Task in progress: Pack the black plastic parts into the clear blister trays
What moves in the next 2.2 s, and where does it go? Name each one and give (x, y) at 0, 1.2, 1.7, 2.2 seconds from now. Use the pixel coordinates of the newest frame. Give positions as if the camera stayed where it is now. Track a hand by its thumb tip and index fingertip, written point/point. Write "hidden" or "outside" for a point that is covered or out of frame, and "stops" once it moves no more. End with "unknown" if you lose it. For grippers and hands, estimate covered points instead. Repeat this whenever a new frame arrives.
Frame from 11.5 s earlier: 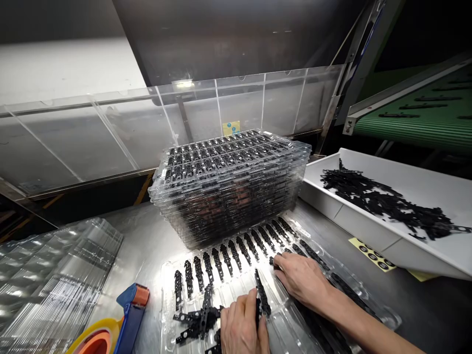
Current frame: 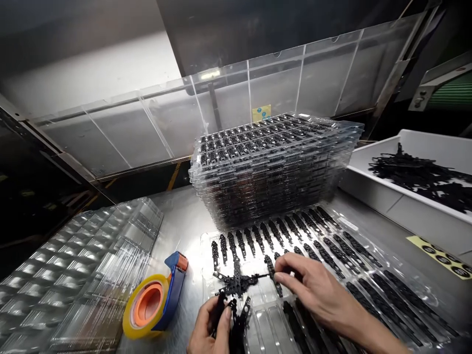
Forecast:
right hand: (278, 272)/(282, 285) (279, 328)/(275, 337) (260, 322)/(270, 330) (254, 317)/(245, 321)

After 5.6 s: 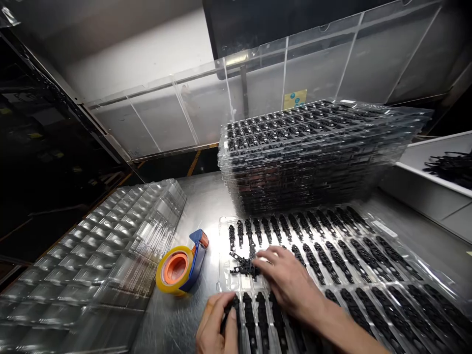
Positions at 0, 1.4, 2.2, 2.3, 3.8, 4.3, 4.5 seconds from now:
bunch of black plastic parts: (245, 266) (245, 254) (237, 252) (238, 253) (235, 260) hidden hidden
black plastic strip: hidden (264, 251) (264, 256) (263, 257) (267, 271) stops
black plastic strip: hidden hidden hidden hidden (249, 247) (254, 265) (253, 267)
left hand: (231, 299)/(236, 288) (247, 257)/(245, 241) (242, 255)/(239, 242) (242, 256)/(240, 242) (233, 268)/(236, 262) (236, 262)/(242, 259) (234, 260)/(240, 260)
right hand: (266, 275)/(251, 270) (280, 255)/(265, 250) (257, 252)/(259, 253) (256, 255)/(257, 253) (263, 244)/(259, 241) (257, 251)/(251, 252) (254, 252)/(250, 255)

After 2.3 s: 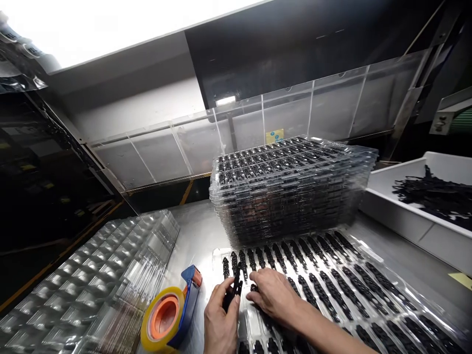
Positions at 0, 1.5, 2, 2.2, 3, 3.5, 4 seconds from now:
bunch of black plastic parts: (232, 291) (230, 301) hidden hidden hidden hidden hidden
black plastic strip: (258, 295) (262, 313) (262, 313) (262, 313) hidden hidden hidden
black plastic strip: hidden (244, 284) (251, 306) (250, 308) (253, 315) (258, 309) (263, 302)
black plastic strip: hidden hidden (235, 300) (235, 301) (248, 307) stops
black plastic strip: hidden hidden hidden hidden (210, 290) (225, 308) (239, 308)
left hand: (236, 295)/(234, 278) (228, 310)/(231, 302) (231, 302)/(238, 298) (229, 300)/(235, 300) (216, 296)/(217, 275) (225, 295)/(218, 286) (223, 302)/(229, 294)
right hand: (252, 292)/(253, 290) (257, 279)/(253, 275) (253, 288)/(246, 290) (250, 289)/(246, 293) (247, 305)/(245, 307) (236, 323)/(228, 310) (266, 339)/(258, 341)

